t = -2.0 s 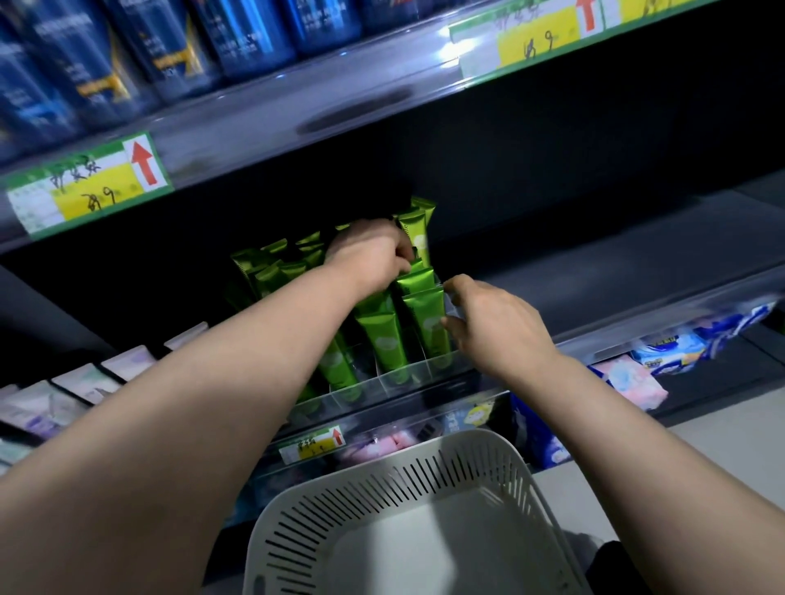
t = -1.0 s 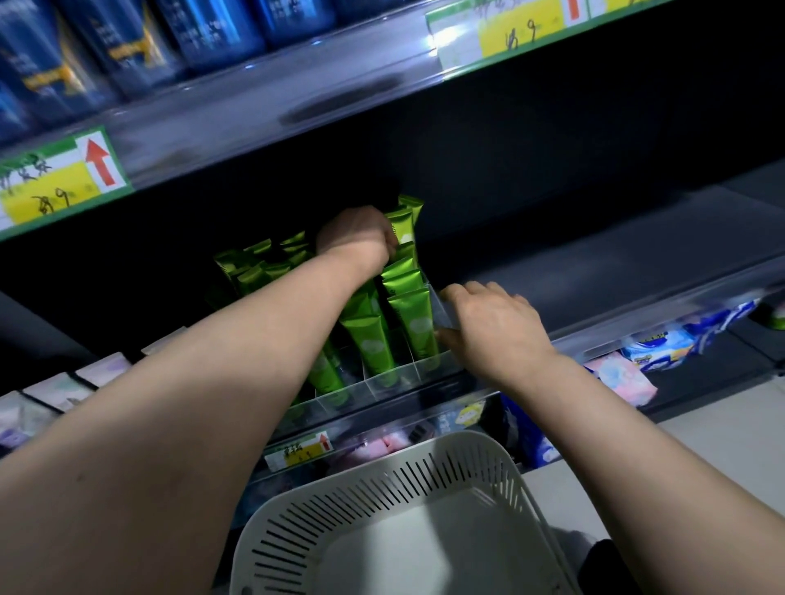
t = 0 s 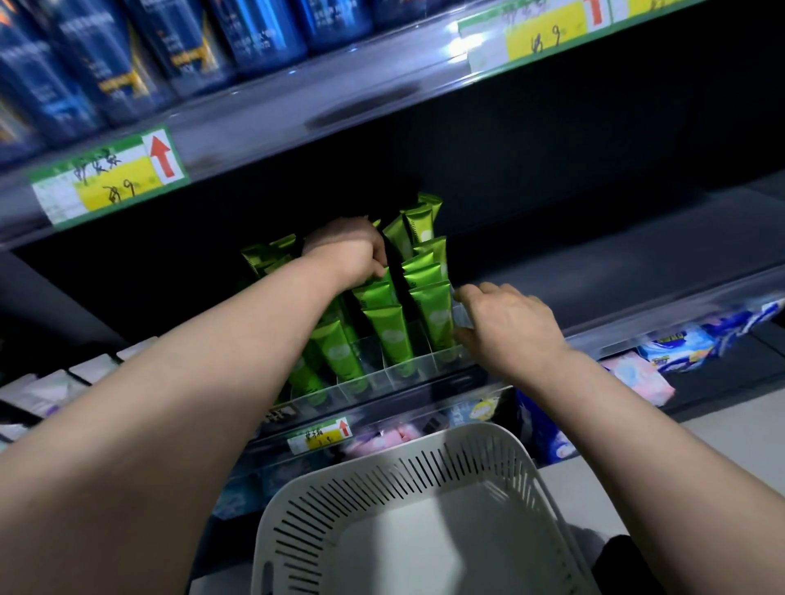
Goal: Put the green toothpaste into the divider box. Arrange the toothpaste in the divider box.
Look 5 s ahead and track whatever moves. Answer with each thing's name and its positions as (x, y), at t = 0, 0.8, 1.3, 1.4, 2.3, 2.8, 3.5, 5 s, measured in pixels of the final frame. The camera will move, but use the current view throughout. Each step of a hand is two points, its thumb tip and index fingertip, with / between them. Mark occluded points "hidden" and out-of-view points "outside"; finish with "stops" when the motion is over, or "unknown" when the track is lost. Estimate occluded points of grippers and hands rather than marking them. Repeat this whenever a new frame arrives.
clear divider box with green tubes: (380, 356) (380, 356) (380, 356) (380, 356) (380, 356) (368, 361) (364, 364) (375, 359)
left hand: (384, 271)/(384, 260) (385, 267)/(380, 255) (423, 242)/(424, 232) (416, 239)/(416, 230) (399, 232)/(406, 220) (322, 304)/(342, 294) (245, 457)/(256, 424) (266, 457)/(264, 395)
right hand: (454, 321)/(457, 292) (445, 325)/(457, 296) (463, 322)/(468, 301) (464, 324)/(471, 303) (454, 329)/(463, 300) (435, 388)/(434, 359) (400, 411)/(407, 352) (411, 400)/(425, 367)

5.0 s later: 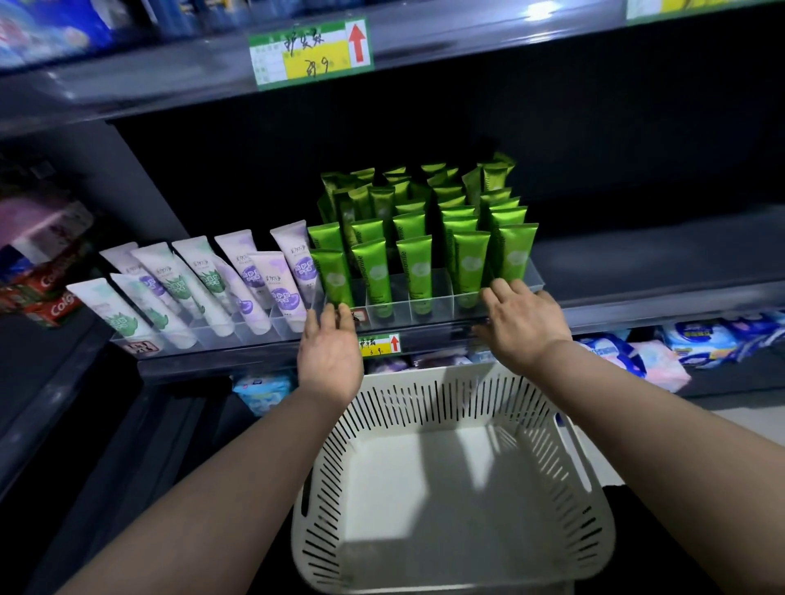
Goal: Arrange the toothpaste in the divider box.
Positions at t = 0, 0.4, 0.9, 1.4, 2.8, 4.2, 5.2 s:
clear divider box with green tubes: (432, 291) (442, 289) (460, 288) (489, 283) (582, 273) (632, 267) (650, 261)
left hand: (335, 346)/(337, 296) (345, 344)/(348, 295) (400, 336)/(368, 295) (439, 333)/(401, 289) (531, 325)/(498, 278) (560, 315)/(553, 269) (585, 336)/(581, 292)
right hand: (470, 320)/(484, 297) (479, 319)/(496, 296) (497, 315)/(519, 294) (526, 309)/(550, 289) (630, 294)/(656, 272) (709, 280)/(714, 263) (674, 322)/(677, 294)

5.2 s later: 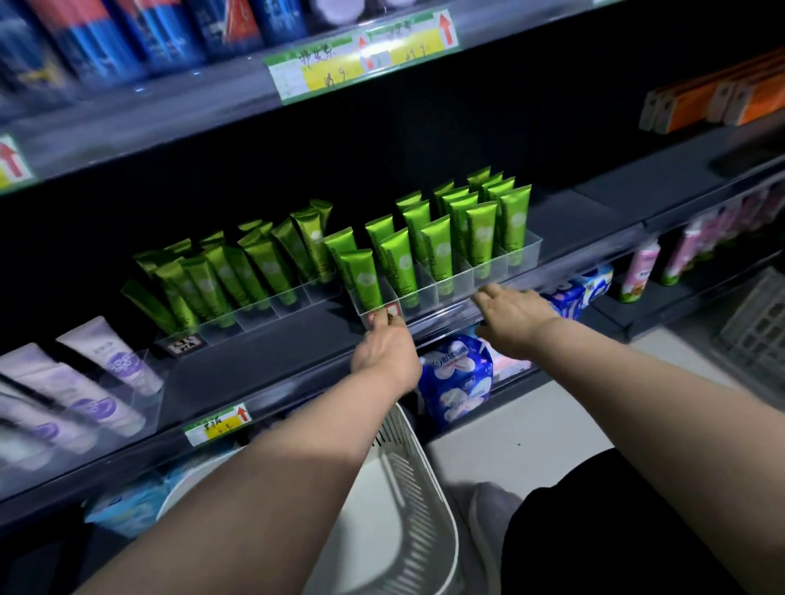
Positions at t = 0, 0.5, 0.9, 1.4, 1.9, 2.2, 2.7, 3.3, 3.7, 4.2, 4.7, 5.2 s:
clear divider box with green tubes: (251, 308) (251, 308) (251, 308) (248, 304) (251, 305) (249, 305) (249, 306) (250, 305) (251, 315) (254, 335) (251, 356) (250, 362)
left hand: (401, 357)/(394, 316) (293, 370)/(277, 337) (224, 373)/(208, 345) (222, 340)/(199, 311) (217, 343)/(203, 318) (219, 343)/(202, 316) (220, 344)/(201, 318) (220, 341)/(204, 319) (217, 352)/(204, 333) (210, 374)/(198, 360) (218, 401)/(196, 384) (212, 412)/(196, 387)
right hand: (471, 322)/(473, 295) (358, 357)/(365, 322) (292, 355)/(308, 327) (289, 319)/(297, 277) (283, 315)/(296, 275) (296, 326)/(305, 275) (304, 325)/(310, 276) (283, 315)/(292, 278) (279, 324)/(299, 295) (282, 348)/(303, 315) (278, 372)/(304, 332) (282, 383)/(303, 338)

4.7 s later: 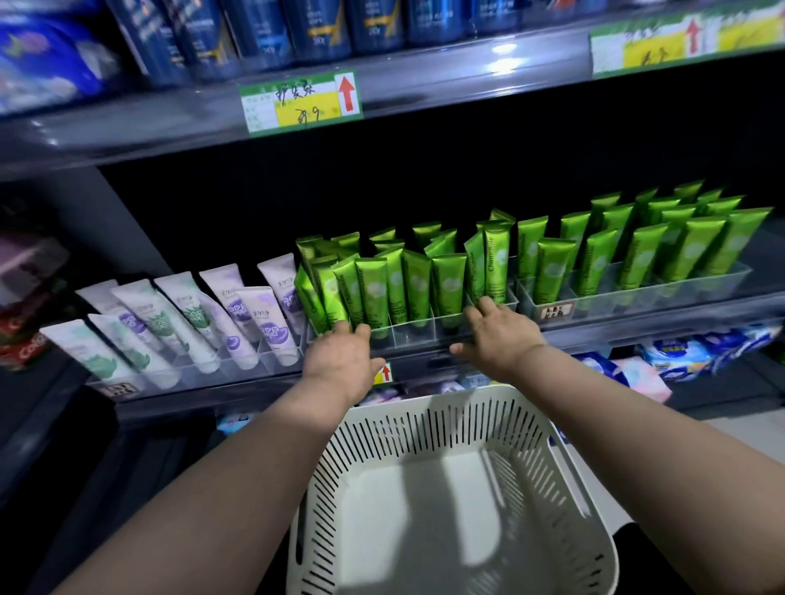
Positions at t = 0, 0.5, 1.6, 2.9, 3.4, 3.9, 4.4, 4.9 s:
green toothpaste tube: (497, 264) (497, 264) (506, 271) (512, 285) stops
left hand: (384, 356)/(361, 335) (379, 364)/(363, 338) (498, 228)/(503, 222) (499, 245)/(486, 240) (515, 227)/(505, 230) (503, 211)/(512, 205) (480, 211)/(486, 209) (477, 216)/(485, 206)
right hand: (446, 343)/(468, 311) (450, 354)/(469, 316) (550, 259)/(545, 251) (528, 255)/(525, 248) (525, 261)/(521, 244) (531, 260)/(523, 245) (531, 249)/(523, 235) (522, 251)/(518, 233)

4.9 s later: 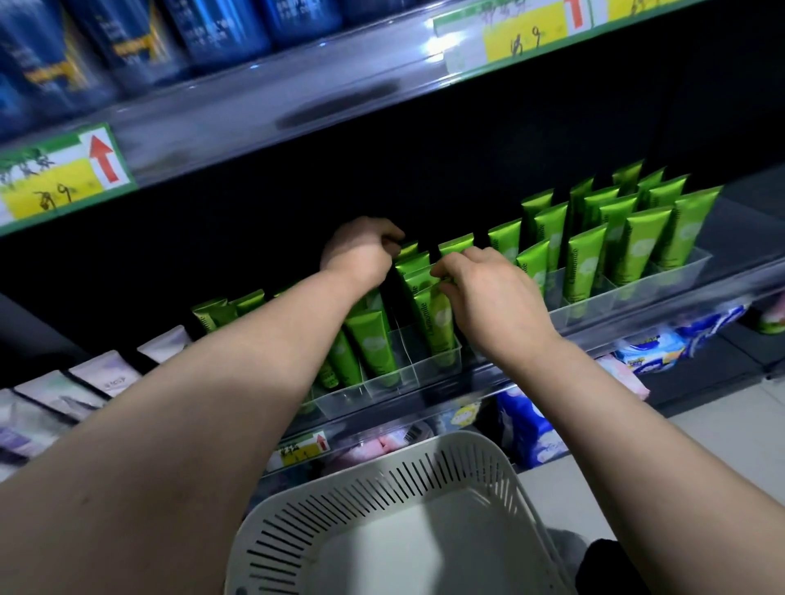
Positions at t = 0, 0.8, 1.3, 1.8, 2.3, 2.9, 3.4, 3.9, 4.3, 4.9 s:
green toothpaste tube: (373, 345) (374, 348) (387, 343) (384, 344) (383, 344) (378, 362) hidden hidden hidden hidden
left hand: (393, 244)/(402, 229) (353, 285)/(345, 285) (364, 276)/(366, 277) (335, 260)/(340, 244) (353, 256)/(362, 244) (284, 276)/(290, 269) (295, 299)/(296, 303) (314, 297)/(318, 294) (289, 292)/(291, 283) (317, 279)/(318, 268)
right hand: (443, 285)/(436, 264) (375, 314)/(385, 315) (391, 319)/(385, 300) (381, 300)/(389, 299) (381, 306)/(383, 296) (348, 321)/(353, 306) (332, 338)/(329, 319) (342, 336)/(332, 318) (362, 334)/(353, 307) (374, 338)/(364, 301)

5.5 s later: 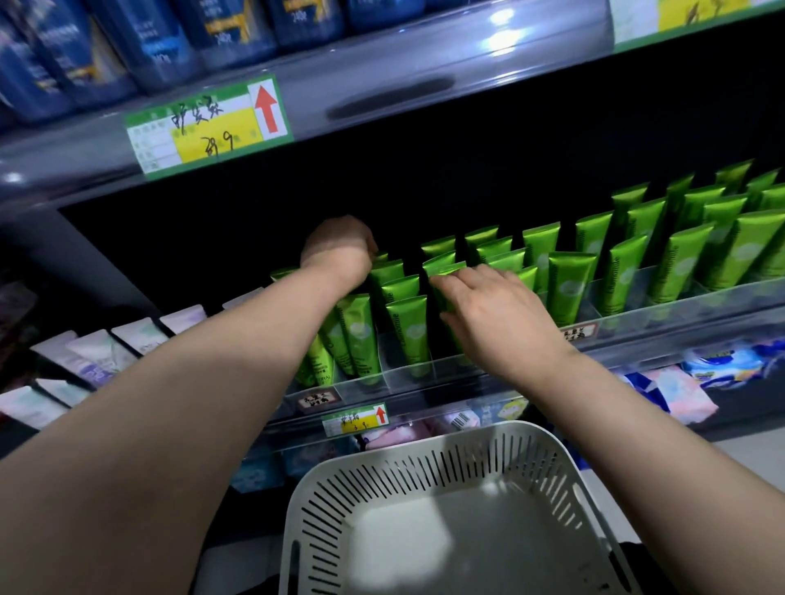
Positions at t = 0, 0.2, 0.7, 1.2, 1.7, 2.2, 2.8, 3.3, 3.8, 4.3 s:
green toothpaste tube: (361, 336) (361, 336) (361, 336) (361, 336) (361, 336) (361, 336) (356, 342) (356, 354) stops
left hand: (371, 251)/(374, 243) (382, 249)/(388, 241) (387, 240)/(391, 232) (395, 263)/(396, 253) (399, 260)/(402, 248) (357, 252)/(365, 243) (315, 299)/(318, 292) (335, 286)/(338, 286) (297, 267)/(314, 255) (341, 266)/(342, 261)
right hand: (450, 316)/(442, 278) (449, 318)/(441, 279) (444, 316)/(437, 277) (447, 314)/(436, 279) (445, 315)/(435, 282) (445, 314)/(426, 284) (360, 308)/(349, 291) (372, 325)/(353, 317) (388, 317)/(369, 308) (396, 324)/(375, 306)

